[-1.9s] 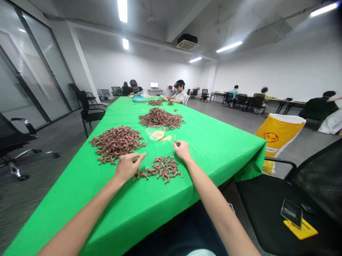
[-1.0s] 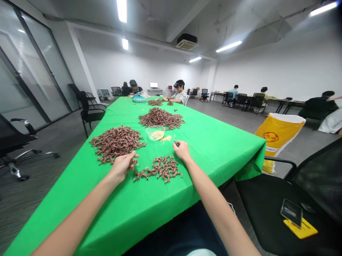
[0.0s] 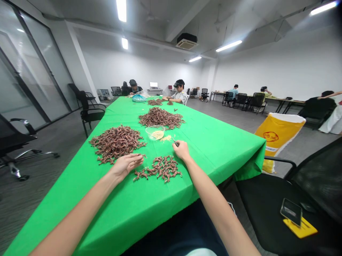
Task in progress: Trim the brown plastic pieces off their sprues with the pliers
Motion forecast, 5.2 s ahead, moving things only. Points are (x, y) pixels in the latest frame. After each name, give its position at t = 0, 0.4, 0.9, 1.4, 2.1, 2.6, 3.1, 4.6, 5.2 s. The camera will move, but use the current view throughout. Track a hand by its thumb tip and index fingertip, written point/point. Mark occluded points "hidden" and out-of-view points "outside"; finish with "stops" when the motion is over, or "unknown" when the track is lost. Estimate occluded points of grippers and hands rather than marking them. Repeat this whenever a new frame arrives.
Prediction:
small dark-handled pliers: (176, 143) (176, 143) (176, 143) (176, 143) (170, 147) (147, 151) (145, 155) (146, 157) (149, 155)
left hand: (141, 158)/(140, 156) (141, 157)/(141, 156) (142, 157)/(140, 156) (144, 158)/(140, 153) (148, 159)/(145, 153) (142, 154)/(137, 145) (145, 158)/(140, 147) (146, 159)/(142, 149) (146, 160)/(143, 149)
right hand: (174, 144)/(175, 148) (174, 144)/(175, 148) (174, 144)/(175, 148) (173, 144)/(176, 149) (166, 148)/(172, 153) (147, 153)/(147, 161) (147, 156)/(147, 166) (148, 158)/(150, 168) (151, 156)/(151, 166)

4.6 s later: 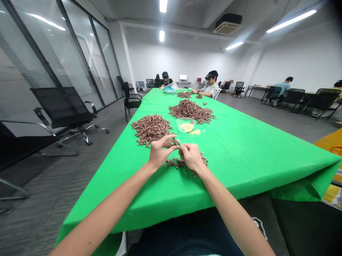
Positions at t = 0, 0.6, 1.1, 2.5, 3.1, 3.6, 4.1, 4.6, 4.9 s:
small dark-handled pliers: (179, 145) (182, 144) (188, 143) (180, 146) (182, 146) (185, 143) (182, 145) stops
right hand: (181, 146)/(182, 157) (184, 145)/(183, 155) (187, 144)/(187, 148) (183, 146)/(181, 157) (184, 146)/(183, 155) (187, 143)/(184, 151) stops

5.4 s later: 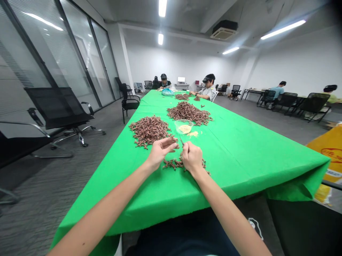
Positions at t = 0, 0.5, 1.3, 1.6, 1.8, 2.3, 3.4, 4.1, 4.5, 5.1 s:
small dark-handled pliers: (183, 143) (182, 143) (185, 141) (185, 141) (193, 139) (200, 140) (198, 139) stops
left hand: (177, 145)/(177, 141) (174, 142)/(175, 141) (163, 142)/(158, 145) (157, 124)/(149, 124) (160, 128)/(155, 128) (188, 155)/(185, 151) (184, 143)/(181, 136) (184, 142)/(182, 136) (186, 145)/(184, 141) (188, 144)/(187, 140)
right hand: (186, 144)/(185, 151) (186, 144)/(183, 150) (188, 142)/(184, 149) (189, 141)/(184, 149) (197, 139)/(190, 147) (205, 137)/(196, 144) (193, 138)/(191, 143) (188, 141)/(188, 141) stops

